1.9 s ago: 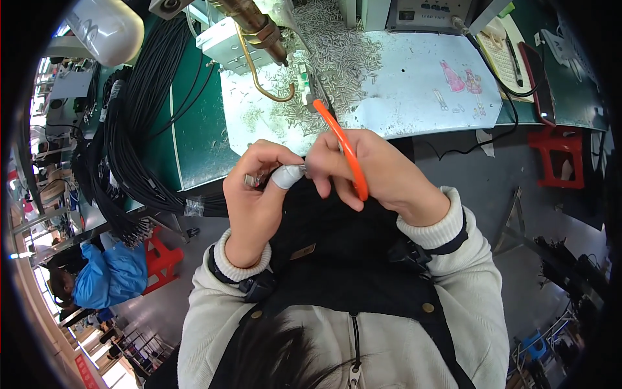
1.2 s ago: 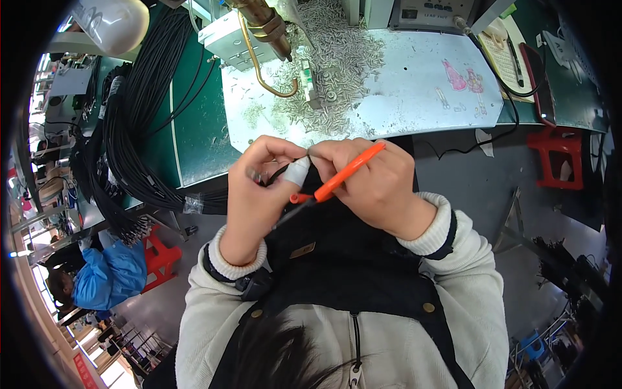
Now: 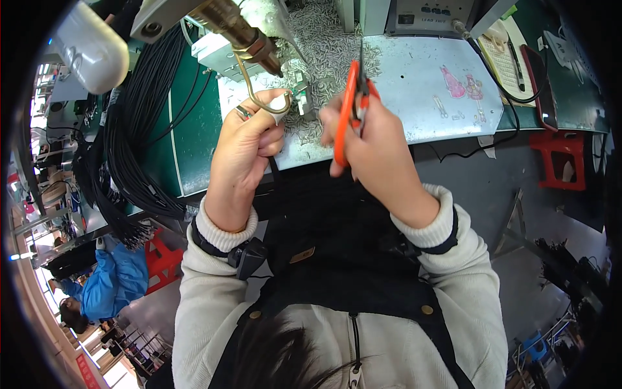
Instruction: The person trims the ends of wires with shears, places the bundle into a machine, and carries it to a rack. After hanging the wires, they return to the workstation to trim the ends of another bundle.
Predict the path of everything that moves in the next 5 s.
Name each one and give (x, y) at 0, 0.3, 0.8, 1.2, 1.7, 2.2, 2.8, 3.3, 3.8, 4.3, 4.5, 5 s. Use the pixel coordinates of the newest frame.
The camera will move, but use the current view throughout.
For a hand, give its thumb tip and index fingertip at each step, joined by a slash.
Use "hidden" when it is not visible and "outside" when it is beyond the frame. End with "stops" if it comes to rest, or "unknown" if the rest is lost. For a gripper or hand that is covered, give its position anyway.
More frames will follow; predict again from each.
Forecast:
orange-handled shears: (354, 102) (327, 76) (326, 78) (351, 96) (327, 160) (348, 154) (345, 203) (349, 166) (327, 185) (351, 113) (333, 74) (329, 79)
single black cable with connector: (290, 97) (292, 96) (292, 102) (287, 119) (302, 187) (318, 178) (302, 182) (282, 182) (293, 163) (287, 99) (292, 94) (295, 101)
left hand: (280, 106)/(285, 96) (280, 99)/(284, 92) (278, 100)/(276, 97) (272, 123)/(281, 111) (322, 185)/(323, 149) (309, 186)/(311, 163) (295, 186)/(296, 171) (300, 180)/(294, 163) (285, 174)/(283, 160) (276, 103)/(283, 98) (281, 96)/(287, 93) (278, 102)/(277, 104)
right hand: (322, 113)/(330, 128) (306, 81)/(312, 89) (305, 87)/(314, 93) (321, 108)/(329, 110) (301, 178)/(315, 165) (320, 163)/(319, 152) (326, 183)/(319, 174) (315, 168)/(316, 155) (312, 194)/(331, 183) (316, 129)/(323, 138) (310, 84)/(318, 91) (305, 90)/(314, 91)

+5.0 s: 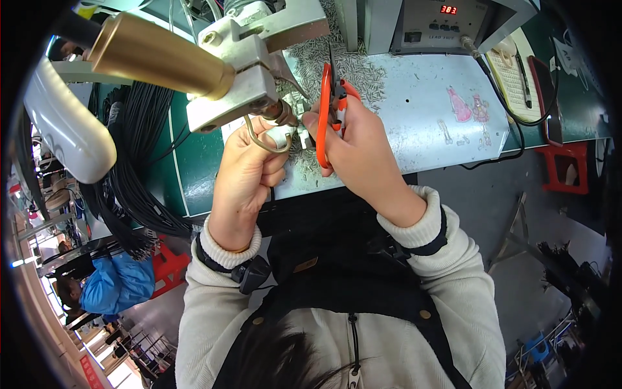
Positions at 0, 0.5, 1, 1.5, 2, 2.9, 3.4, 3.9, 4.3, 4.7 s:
orange-handled shears: (330, 105) (335, 116) (333, 190) (327, 222) (348, 220) (316, 220) (267, 211) (250, 231) (300, 239) (355, 260)
single black cable with connector: (295, 128) (294, 131) (276, 215) (261, 237) hidden hidden hidden hidden hidden hidden
taped bundle of black cables: (126, 180) (126, 180) (126, 180) (126, 180) (126, 180) (126, 180) (126, 180) (112, 146) (99, 160) (139, 256)
left hand: (278, 130)/(278, 132) (280, 140)/(282, 131) (287, 211)/(282, 197) (278, 231)/(276, 227) (317, 251)/(323, 234) (226, 213)/(221, 200) (151, 223)/(146, 220) (108, 155)/(101, 154) (91, 184)/(87, 183) (163, 278)/(161, 282)
right hand: (306, 118)/(315, 116) (309, 125)/(317, 127) (306, 198)/(315, 221) (327, 227)/(345, 211) (321, 234)/(346, 209) (309, 244)/(302, 207) (256, 221)/(244, 196) (241, 249)/(243, 229) (285, 257)/(285, 240) (339, 279)/(331, 260)

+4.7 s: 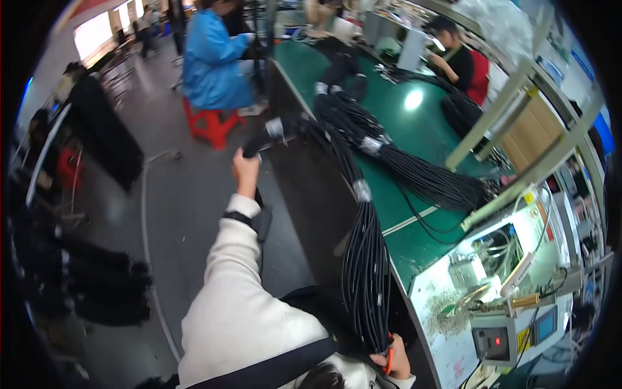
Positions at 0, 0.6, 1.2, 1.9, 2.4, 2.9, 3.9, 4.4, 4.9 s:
orange-handled shears: (390, 358) (378, 345) (217, 258) (344, 298) (335, 316) (375, 339) (381, 277) (382, 201) (389, 245)
taped bundle of black cables: (362, 191) (188, 231) (60, 246) (46, 200) hidden hidden hidden hidden hidden
taped bundle of black cables: (371, 146) (371, 146) (371, 146) (371, 146) (371, 146) (379, 153) (373, 184) (374, 184) (385, 220)
left hand: (252, 154)/(244, 149) (132, 156)/(127, 147) (62, 209)/(60, 203) (45, 180)/(45, 183) (222, 193)/(219, 192) (377, 150)/(384, 144) (342, 116)/(338, 111) (342, 83)/(344, 89) (402, 124)/(391, 113)
right hand: (368, 356)/(373, 345) (352, 356)/(358, 318) (208, 265)/(198, 241) (323, 296)/(325, 286) (320, 317)/(321, 311) (362, 333)/(362, 328) (366, 272)/(367, 266) (373, 201)/(389, 190) (381, 241)/(396, 235)

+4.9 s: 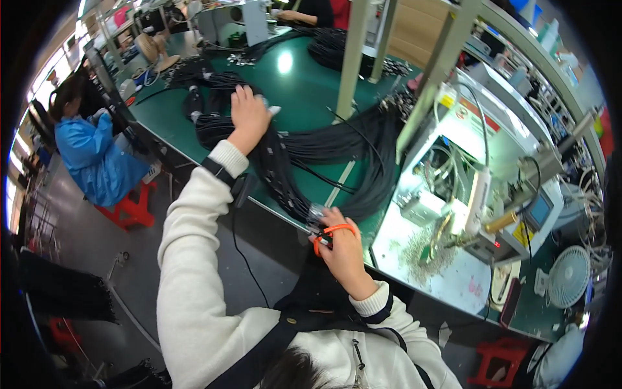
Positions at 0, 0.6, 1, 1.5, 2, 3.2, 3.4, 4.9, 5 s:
orange-handled shears: (328, 235) (358, 300) (356, 278) (326, 228) (326, 231) (381, 309) (381, 305) (331, 227) (330, 226)
taped bundle of black cables: (311, 212) (307, 214) (317, 215) (311, 214) (314, 216) (287, 206) (301, 213) (306, 219) (305, 217)
left hand: (275, 107)/(259, 103) (355, 215)/(351, 193) (209, 128)/(201, 125) (237, 96)/(231, 100) (307, 80)/(300, 68) (342, 201)/(342, 181) (344, 177)/(341, 168) (239, 98)/(249, 94) (176, 83)/(185, 75)
right hand: (318, 236)/(328, 222) (349, 308)/(349, 294) (343, 283)/(342, 267) (315, 235)/(321, 212) (319, 234)/(323, 211) (368, 313)/(368, 304) (367, 310)/(366, 302) (321, 231)/(328, 221) (320, 231)/(327, 222)

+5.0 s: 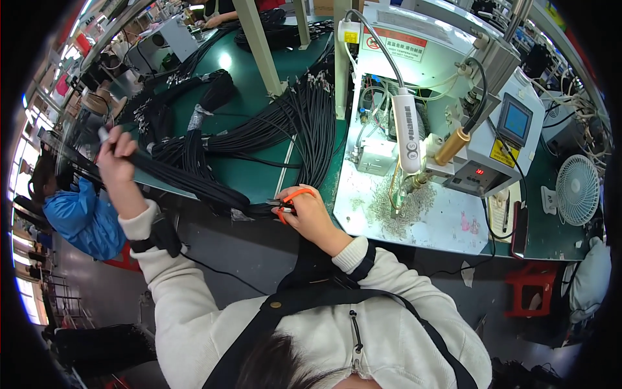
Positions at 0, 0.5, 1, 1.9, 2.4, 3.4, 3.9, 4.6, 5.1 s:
orange-handled shears: (288, 203) (298, 223) (317, 255) (342, 257) (344, 258) (352, 263) (356, 274) (381, 266) (417, 250)
taped bundle of black cables: (239, 207) (256, 232) (290, 253) (301, 264) (309, 265) (296, 241) (303, 242) (294, 240) (297, 241)
left hand: (111, 136)/(115, 126) (248, 183)/(260, 166) (305, 249)/(309, 224) (318, 248)/(319, 231) (325, 250)/(323, 231) (357, 247)/(357, 233) (362, 246)/(366, 240) (384, 260)/(386, 249) (383, 247)/(386, 244)
right hand: (279, 212)/(283, 201) (277, 221)/(278, 215) (297, 269)/(307, 262) (326, 256)/(327, 246) (334, 264)/(344, 259) (350, 272)/(353, 266) (357, 281)/(361, 272) (378, 266)/(384, 234) (402, 240)/(400, 227)

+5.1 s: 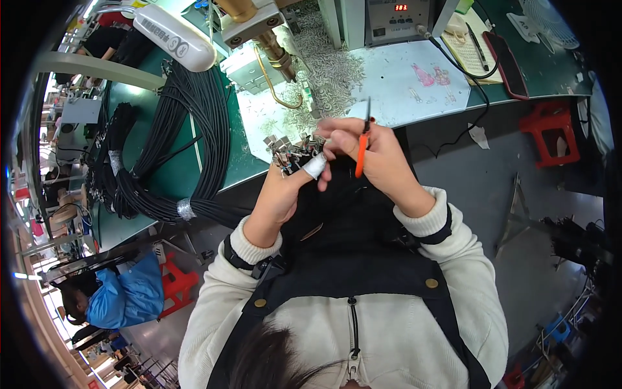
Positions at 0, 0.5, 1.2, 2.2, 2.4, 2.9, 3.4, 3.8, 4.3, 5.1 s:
orange-handled shears: (364, 141) (348, 135) (356, 163) (351, 153) (355, 155) (327, 171) (341, 106) (326, 93) (325, 97) (329, 130)
taped bundle of black cables: (219, 212) (220, 210) (223, 205) (229, 202) (227, 202) (222, 203) (212, 197) (207, 187) (206, 182) (215, 195)
left hand: (319, 160)/(325, 154) (313, 160)/(316, 145) (309, 163)/(312, 151) (316, 158)/(308, 147) (306, 158)/(297, 149) (298, 156)/(292, 147) (290, 103)/(294, 102) (286, 102)/(290, 104) (285, 103)/(291, 104) (295, 148)/(299, 139)
right hand: (332, 139)/(324, 125) (322, 135)/(318, 128) (334, 152)/(331, 144) (328, 150)/(332, 147) (324, 150)/(330, 147) (317, 179)/(338, 174) (323, 107)/(333, 115) (309, 95)/(319, 102) (310, 100)/(317, 101) (310, 132)/(311, 129)

